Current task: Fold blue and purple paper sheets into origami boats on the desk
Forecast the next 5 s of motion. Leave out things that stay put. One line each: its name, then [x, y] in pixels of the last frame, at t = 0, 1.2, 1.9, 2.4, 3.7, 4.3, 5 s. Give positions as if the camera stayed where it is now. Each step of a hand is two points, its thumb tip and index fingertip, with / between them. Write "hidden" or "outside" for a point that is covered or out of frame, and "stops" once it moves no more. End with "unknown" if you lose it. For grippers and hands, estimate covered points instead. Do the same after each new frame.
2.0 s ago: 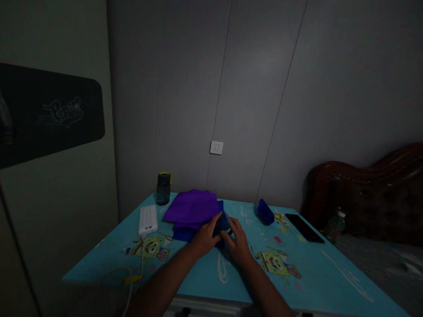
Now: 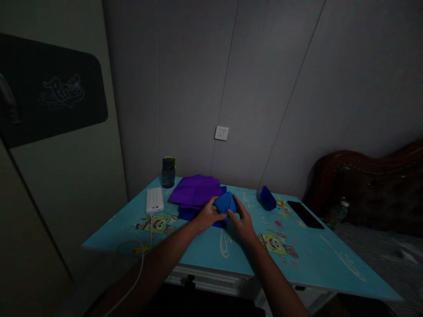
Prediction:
light blue origami paper boat: [226, 204] [224, 211] [227, 207] [223, 215] [224, 207] [226, 218] [228, 220]
left hand: [227, 216]/[222, 199] [210, 211]/[223, 196] [223, 211]/[219, 193] [224, 209]/[221, 210] [216, 198]/[216, 202] [227, 213]/[224, 207] [228, 215]/[228, 212]
right hand: [230, 211]/[233, 197] [233, 214]/[228, 207] [229, 211]/[233, 201] [227, 212]/[226, 212] [226, 213]/[225, 216] [228, 212]/[226, 209] [230, 209]/[228, 214]

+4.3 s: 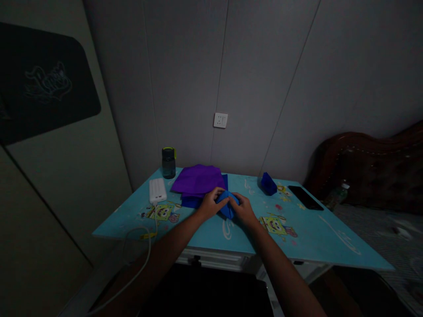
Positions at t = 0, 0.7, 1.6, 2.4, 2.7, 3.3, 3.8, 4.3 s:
light blue origami paper boat: [227, 203] [229, 206] [229, 206] [230, 205] [231, 205] [237, 199] stops
left hand: [228, 199]/[226, 194] [230, 201]/[229, 199] [227, 197]/[228, 198] [226, 195]/[227, 195] [225, 194]/[225, 194] [227, 194]/[224, 194] [233, 206]/[224, 195] [236, 214]/[230, 201]
right hand: [229, 198]/[227, 196] [231, 195]/[229, 200] [231, 193]/[230, 198] [235, 191]/[232, 194] [242, 189]/[237, 194] [257, 188]/[249, 190] stops

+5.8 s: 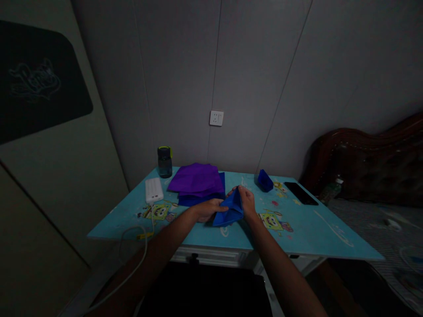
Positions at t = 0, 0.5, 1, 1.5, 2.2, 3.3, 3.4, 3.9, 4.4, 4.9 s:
light blue origami paper boat: [230, 209] [229, 211] [237, 202] [241, 201] [235, 190] [233, 192] [232, 190] stops
left hand: [229, 209]/[232, 209] [234, 213]/[232, 212] [237, 202]/[237, 207] [248, 210]/[247, 202] [238, 205]/[233, 189] [238, 204]/[236, 205] [237, 203]/[235, 204] [239, 206]/[236, 202] [239, 206]/[236, 204] [241, 208]/[237, 209]
right hand: [239, 186]/[234, 190] [239, 186]/[234, 190] [252, 185]/[242, 188] [255, 183]/[246, 190] [246, 182]/[232, 185] [240, 184]/[232, 189] [237, 186]/[231, 192] stops

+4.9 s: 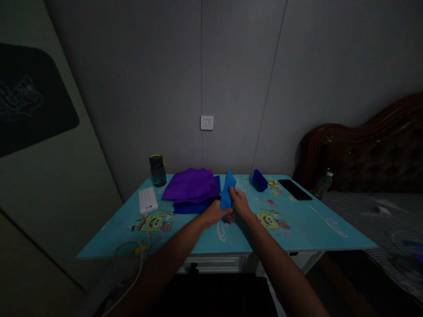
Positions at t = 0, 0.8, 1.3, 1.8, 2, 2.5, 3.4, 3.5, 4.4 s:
light blue origami paper boat: [227, 191] [228, 192] [230, 192] [227, 189] [220, 187] [218, 192] [223, 193] [221, 193] [212, 186]
left hand: [236, 211]/[233, 212] [235, 206]/[232, 211] [232, 205]/[231, 215] [231, 201]/[230, 203] [228, 197]/[224, 191] [224, 195]/[224, 197] [222, 195]/[223, 199] [220, 195]/[222, 197] [210, 187]/[212, 190]
right hand: [230, 188]/[227, 194] [233, 187]/[228, 191] [238, 184]/[229, 188] [236, 184]/[229, 183] [226, 190]/[224, 184] [223, 195]/[221, 188] [225, 194]/[222, 193] [225, 194]/[222, 194] [217, 207]/[216, 193]

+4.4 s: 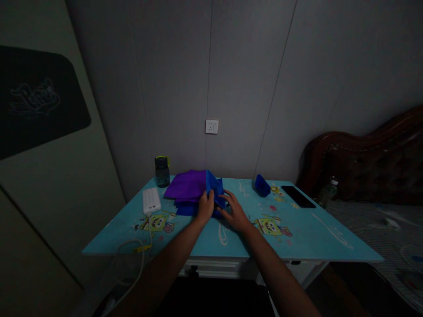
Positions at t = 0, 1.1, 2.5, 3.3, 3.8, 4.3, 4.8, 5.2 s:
light blue origami paper boat: [215, 188] [248, 186] stops
left hand: [213, 190]/[215, 192] [223, 199]/[228, 200] [223, 199]/[228, 204] [224, 200]/[229, 204] [224, 199]/[228, 200] [210, 199]/[207, 188] [207, 202]/[204, 187] [205, 198]/[203, 194]
right hand: [219, 210]/[219, 196] [250, 194]/[253, 191] [253, 195]/[255, 190] [255, 194]/[255, 191] [233, 204]/[229, 202] stops

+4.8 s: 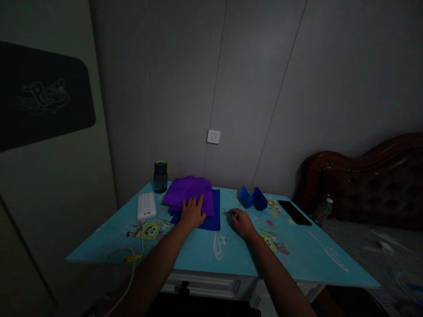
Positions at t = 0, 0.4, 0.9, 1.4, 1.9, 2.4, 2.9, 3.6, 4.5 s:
purple paper sheet: [190, 195] [191, 196] [197, 206] [201, 207] [212, 210] [230, 188] [232, 189] [237, 189] [233, 192]
stack of purple paper sheets: [183, 200] [183, 200] [183, 200] [183, 200] [183, 200] [188, 193] [189, 194] [190, 191] [191, 199]
left hand: [203, 212]/[202, 196] [203, 208]/[200, 203] [212, 212]/[209, 214] [214, 214]/[217, 211] [193, 195]/[197, 189] [195, 205]/[194, 195] [204, 213]/[198, 202] [200, 201]/[200, 204] [214, 230]/[209, 209]
right hand: [232, 216]/[228, 214] [232, 215]/[228, 214] [229, 215]/[225, 212] [221, 215]/[220, 210] [232, 208]/[230, 202] [250, 200]/[251, 194] [253, 201]/[254, 195] stops

